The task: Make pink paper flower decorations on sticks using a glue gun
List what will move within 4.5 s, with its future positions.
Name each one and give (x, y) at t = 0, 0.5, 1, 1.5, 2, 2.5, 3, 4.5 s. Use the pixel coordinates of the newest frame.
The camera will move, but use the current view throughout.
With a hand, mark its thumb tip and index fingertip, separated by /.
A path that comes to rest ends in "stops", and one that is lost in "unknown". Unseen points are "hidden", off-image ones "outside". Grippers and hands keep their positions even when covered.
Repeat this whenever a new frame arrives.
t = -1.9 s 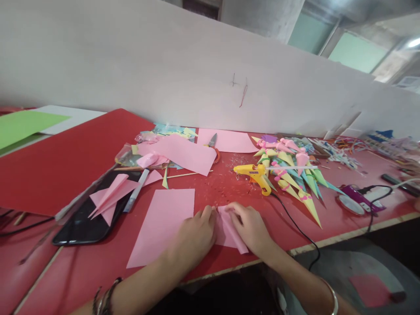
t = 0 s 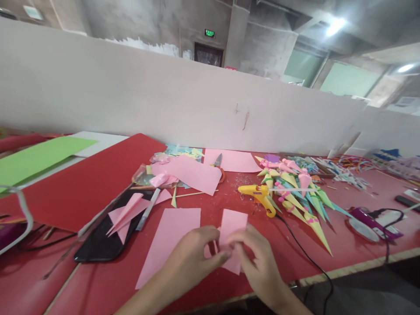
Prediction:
pink paper folded into a triangle: (211, 251) (213, 250) (215, 251) (217, 266) (221, 282) (219, 268) (220, 250) (219, 248)
small pink paper strip: (233, 239) (155, 162) (161, 163) stops
left hand: (225, 242)/(219, 252) (152, 168)/(150, 179) (157, 161)/(157, 156) (191, 281)/(222, 254) (200, 284)/(222, 264) (200, 270)/(217, 263) (205, 266)/(210, 268) (202, 251)/(192, 262)
right hand: (237, 241)/(225, 249) (218, 272)/(218, 233) (231, 264)/(224, 230) (235, 256)/(222, 260) (235, 283)/(225, 276) (234, 270)/(224, 270) (233, 258)/(232, 268) (234, 236)/(242, 258)

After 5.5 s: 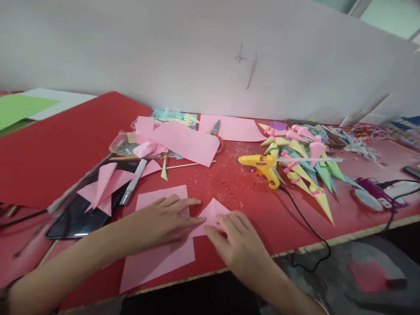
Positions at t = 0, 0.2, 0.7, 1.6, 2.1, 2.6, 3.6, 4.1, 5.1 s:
pink paper folded into a triangle: (211, 217) (216, 216) (216, 220) (215, 218) (213, 209) (193, 175) (191, 171) (195, 169) (197, 175)
left hand: (182, 230)/(205, 221) (182, 229)/(205, 220) (183, 232)/(206, 220) (198, 230)/(207, 198) (188, 202)/(201, 208) (175, 171)/(175, 176) (191, 178)/(188, 193) (191, 180)/(189, 191) (194, 186)/(192, 195)
right hand: (216, 231)/(209, 229) (196, 253)/(192, 238) (233, 251)/(227, 232) (236, 236)/(233, 212) (232, 212)/(214, 210) (205, 178)/(206, 185) (205, 179)/(209, 174) (200, 181)/(202, 185) (199, 188)/(198, 190)

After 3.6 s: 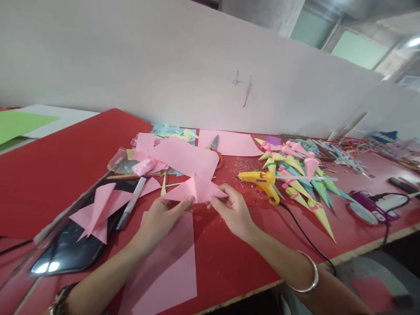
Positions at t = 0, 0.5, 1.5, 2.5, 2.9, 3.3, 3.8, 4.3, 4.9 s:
pink paper folded into a triangle: (195, 190) (199, 188) (201, 194) (193, 212) (188, 207) (188, 208) (189, 208) (199, 199) (204, 205)
left hand: (195, 197)/(192, 214) (195, 199)/(193, 211) (198, 205)/(196, 215) (203, 211)/(201, 224) (200, 206)/(189, 229) (202, 208)/(194, 228) (200, 205)/(201, 218) (199, 205)/(186, 222) (201, 208)/(184, 223)
right hand: (210, 199)/(213, 192) (204, 200)/(206, 204) (203, 207)/(201, 209) (197, 222)/(193, 219) (204, 205)/(204, 200) (208, 198)/(203, 210) (203, 206)/(199, 215) (208, 201)/(209, 211) (205, 203)/(212, 215)

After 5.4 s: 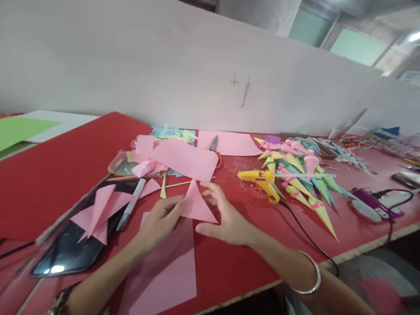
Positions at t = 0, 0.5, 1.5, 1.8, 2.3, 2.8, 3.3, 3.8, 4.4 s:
pink paper folded into a triangle: (196, 204) (198, 209) (201, 207) (200, 208) (201, 203) (203, 206) (197, 219) (197, 209) (197, 222)
left hand: (190, 199)/(179, 219) (192, 203)/(178, 223) (199, 208)/(188, 225) (197, 207)/(194, 223) (204, 215)/(203, 235) (204, 215)/(202, 238) (204, 212)/(199, 231) (199, 206)/(200, 208) (196, 219)/(184, 234)
right hand: (195, 228)/(197, 190) (200, 212)/(199, 215) (210, 204)/(197, 191) (202, 214)/(194, 215) (204, 206)/(212, 208) (198, 210)/(203, 223) (190, 234)/(213, 235) (198, 212)/(202, 233) (195, 227)/(222, 226)

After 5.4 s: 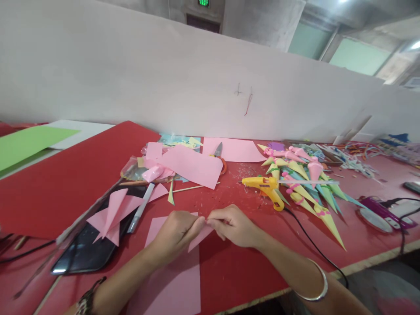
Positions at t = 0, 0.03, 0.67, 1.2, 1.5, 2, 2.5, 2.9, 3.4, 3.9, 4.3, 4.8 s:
pink paper folded into a triangle: (201, 234) (200, 233) (177, 205) (175, 204) (183, 208) stops
rectangular pink paper sheet: (171, 271) (171, 271) (171, 271) (201, 268) (207, 260) (221, 263) (218, 259) (215, 258) (212, 256) (212, 255) stops
left hand: (204, 216)/(187, 237) (203, 216)/(186, 236) (178, 195)/(163, 215) (173, 209)/(171, 193) (182, 236)/(190, 209) (203, 283)/(209, 240) (206, 274)/(208, 227) (209, 271)/(205, 224) (206, 270)/(204, 224) (208, 276)/(205, 225) (210, 282)/(202, 230) (205, 292)/(213, 247)
right hand: (205, 222)/(220, 237) (206, 222)/(221, 238) (186, 313)/(176, 262) (215, 283)/(211, 285) (228, 263)/(221, 265) (248, 261)/(237, 265) (225, 255)/(228, 256) (208, 243)/(218, 243) (205, 239)/(217, 239) (204, 238)/(217, 237) (205, 237)/(218, 237) (209, 233)/(217, 238)

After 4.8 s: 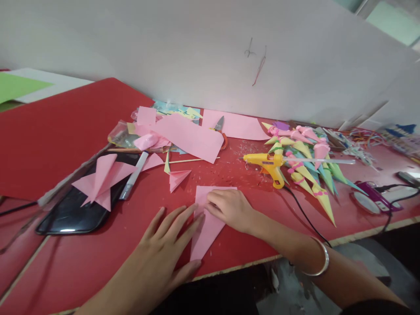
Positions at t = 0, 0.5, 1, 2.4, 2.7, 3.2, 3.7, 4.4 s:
rectangular pink paper sheet: (209, 223) (208, 223) (211, 217) (212, 207) (218, 219) (218, 236) (218, 232) (216, 228)
left hand: (198, 256)/(207, 218) (197, 261)/(209, 222) (189, 261)/(206, 223) (206, 263)/(213, 220) (197, 262)/(206, 220) (197, 263)/(216, 237) (194, 262)/(211, 254) (204, 246)/(184, 256)
right hand: (204, 205)/(212, 210) (205, 204)/(212, 210) (214, 257)/(201, 251) (211, 262)/(213, 219) (232, 289)/(217, 221) (222, 278)/(215, 238) (222, 254)/(218, 253) (219, 240)/(229, 246)

